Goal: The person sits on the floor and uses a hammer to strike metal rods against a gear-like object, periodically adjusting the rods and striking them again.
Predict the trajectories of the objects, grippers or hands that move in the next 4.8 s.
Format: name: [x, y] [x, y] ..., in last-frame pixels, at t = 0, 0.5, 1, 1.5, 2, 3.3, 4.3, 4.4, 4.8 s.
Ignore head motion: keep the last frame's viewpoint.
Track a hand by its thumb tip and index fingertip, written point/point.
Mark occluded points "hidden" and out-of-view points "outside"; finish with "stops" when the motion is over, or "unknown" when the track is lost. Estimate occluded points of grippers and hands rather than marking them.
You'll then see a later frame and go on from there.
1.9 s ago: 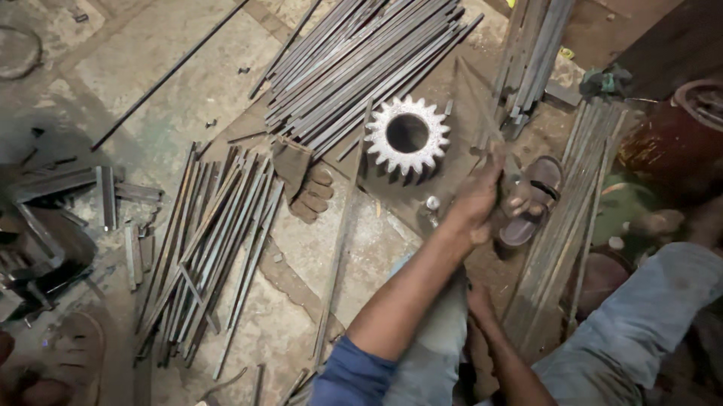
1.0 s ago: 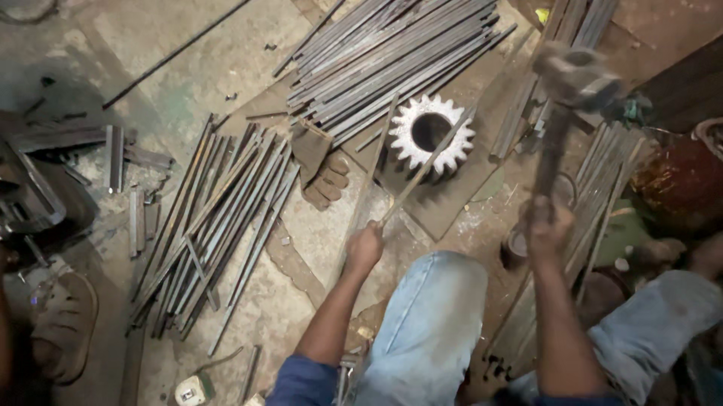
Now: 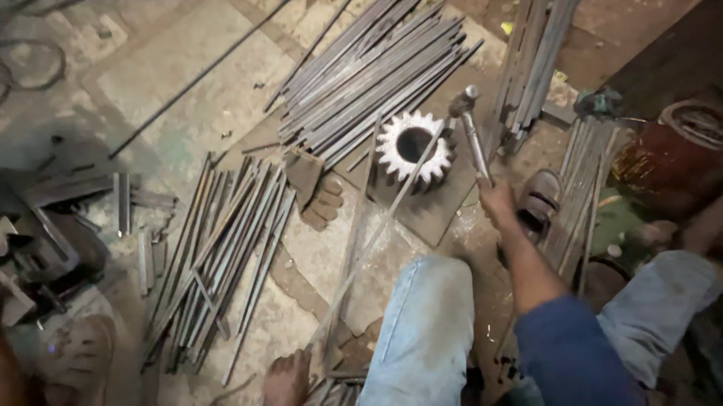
steel hammer: [473, 135] [470, 233] [462, 240] [462, 234] [457, 237] [557, 182] outside outside [544, 229]
square metal rod: [378, 231] [407, 186] [339, 52] [352, 111] [427, 51] [408, 134] [441, 159] [428, 142] [416, 75]
left hand: [308, 354]/[304, 351] [377, 270]/[378, 284] [357, 167]/[378, 185] [320, 70]/[365, 95] outside/[439, 17] [475, 32]/[452, 85] [522, 68]/[491, 101] [495, 71]/[469, 104] [407, 178]/[409, 185]
right hand: [478, 179]/[481, 193] [477, 263]/[477, 263] [469, 269]/[467, 272] [467, 263]/[467, 270] [458, 256]/[460, 265] [557, 208]/[550, 196] outside outside [546, 246]/[532, 246]

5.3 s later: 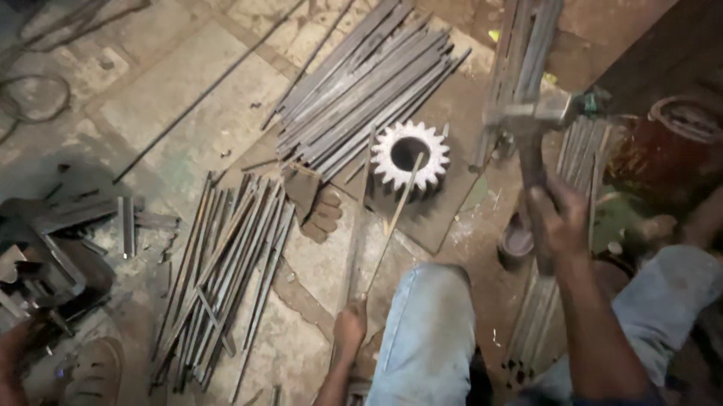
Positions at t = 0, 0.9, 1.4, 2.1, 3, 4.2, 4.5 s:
steel hammer: [532, 164] [459, 246] [465, 256] [447, 228] [506, 171] [458, 192] [455, 185]
square metal rod: [382, 254] [410, 211] [480, 145] [493, 133] [428, 163] [480, 155] [469, 159]
left hand: [363, 296]/[359, 313] [402, 240]/[399, 231] [477, 192]/[487, 192] [501, 177]/[529, 181] [390, 241]/[389, 251] [485, 189]/[508, 198] [461, 187]/[480, 196]
right hand: [534, 188]/[526, 184] [452, 262]/[455, 242] [458, 264]/[462, 244] [463, 301]/[456, 292] [508, 224]/[501, 232] [475, 229]/[474, 242] [472, 232]/[471, 246]

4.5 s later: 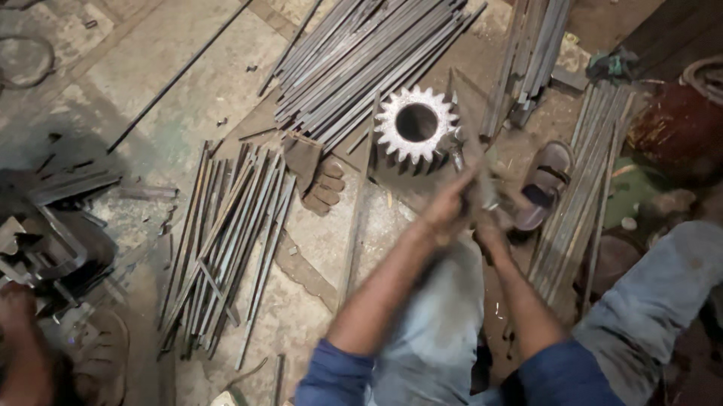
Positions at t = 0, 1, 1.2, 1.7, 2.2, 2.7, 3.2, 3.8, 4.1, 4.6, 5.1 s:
steel hammer: [458, 160] [466, 145] [471, 148] [479, 231] [488, 259] stops
square metal rod: [471, 135] [397, 221] [394, 226] [402, 169] [669, 81] [605, 258] [612, 230] [607, 205] [602, 191] [602, 191] hidden
square metal rod: [357, 231] [357, 231] [357, 231] [357, 231] [357, 231] [357, 231] [357, 231] [357, 231] [357, 231] [357, 231] [374, 214]
square metal rod: [603, 209] [603, 209] [603, 209] [603, 209] [603, 209] [603, 209] [603, 209] [603, 209] [625, 190] [623, 185] [602, 192]
left hand: [462, 166]/[482, 175] [342, 319]/[337, 321] [341, 325]/[334, 319] [348, 281]/[340, 283] [508, 247]/[490, 191] [527, 235]/[516, 204] [534, 226]/[526, 204] [539, 224]/[526, 194] [537, 227]/[523, 196] [532, 230]/[516, 199] [404, 180]/[402, 171]
right hand: [474, 210]/[473, 224] [477, 179]/[481, 181] [477, 196]/[483, 197] [483, 258]/[482, 260] [579, 199]/[546, 172] [562, 257]/[555, 267] [583, 252]/[575, 258] [574, 257]/[571, 259] [606, 251]/[607, 251] [602, 251]/[607, 246] [524, 233]/[525, 220]

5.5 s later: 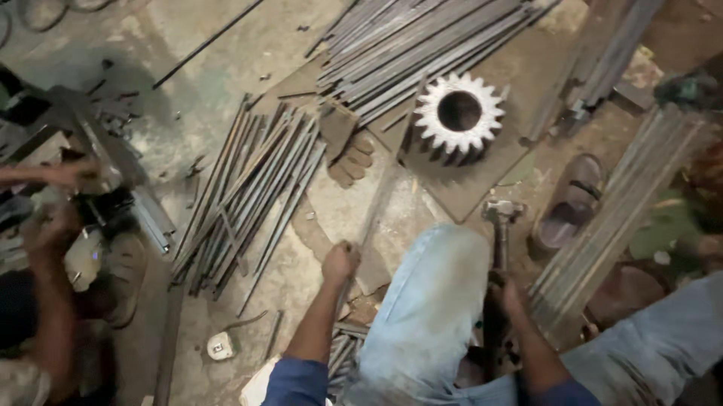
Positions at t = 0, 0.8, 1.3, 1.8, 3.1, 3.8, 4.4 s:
steel hammer: [500, 246] [529, 222] [524, 215] [542, 220] [501, 252] [541, 141] [503, 148]
square metal rod: [364, 237] [371, 198] [453, 149] [530, 126] [485, 161] [471, 135] [433, 169]
left hand: [356, 246]/[347, 246] [338, 252]/[332, 248] [430, 200]/[432, 202] [526, 186]/[553, 171] [485, 162]/[482, 185] [395, 217]/[385, 219] [361, 256]/[351, 258]
right hand: [486, 282]/[489, 264] [536, 244]/[539, 229] [534, 229]/[546, 221] [540, 225]/[554, 222] [501, 270]/[488, 270] [542, 187]/[536, 187] [515, 188]/[521, 181]

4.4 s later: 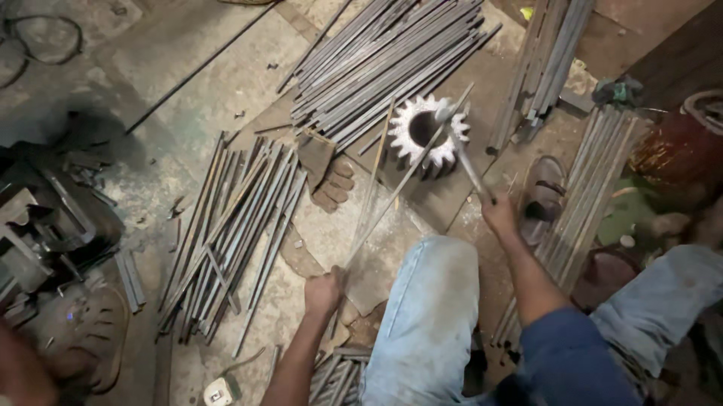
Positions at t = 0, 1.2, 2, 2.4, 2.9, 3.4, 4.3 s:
steel hammer: [464, 156] [463, 167] [476, 212] [476, 178] [551, 95] [496, 169] [483, 230]
square metal rod: [404, 183] [498, 109] [473, 129] [428, 137] [426, 157] [415, 152] [502, 114]
left hand: [346, 274]/[337, 277] [505, 163]/[530, 176] [467, 154]/[479, 160] [396, 212]/[391, 214] [376, 247]/[369, 244] [377, 239]/[369, 238] [497, 171]/[518, 154]
right hand: [479, 188]/[484, 181] [477, 219]/[484, 202] [477, 212]/[472, 219] [486, 209]/[474, 221] [537, 160]/[523, 171] [497, 208]/[499, 211] [486, 241]/[490, 247]

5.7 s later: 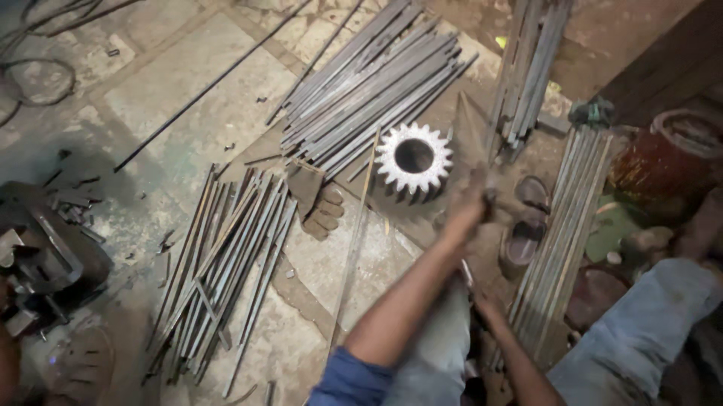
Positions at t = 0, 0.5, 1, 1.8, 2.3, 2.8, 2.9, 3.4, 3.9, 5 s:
steel hammer: [467, 273] [495, 208] [451, 181] [465, 197] [462, 192] [469, 200] [472, 200] [466, 163] [489, 88] [465, 196]
square metal rod: [476, 147] [432, 161] [403, 205] [466, 152] [476, 146] [427, 162] [422, 164] [396, 228] [390, 238] [479, 157]
left hand: [483, 164]/[493, 186] [380, 251]/[382, 263] [350, 305]/[352, 318] [467, 205]/[491, 195] [485, 188]/[507, 190] [401, 226]/[400, 237] [389, 244]/[389, 253] [351, 321]/[349, 344] [346, 329]/[352, 351] [485, 209]/[504, 195]
right hand: [469, 282]/[467, 296] [505, 260]/[494, 275] [472, 213]/[475, 217] [478, 243]/[483, 250] [474, 248]/[483, 244] [483, 237]/[479, 258] [488, 232]/[480, 253] [483, 197]/[485, 205] [486, 150]/[481, 160] [475, 248]/[480, 246]

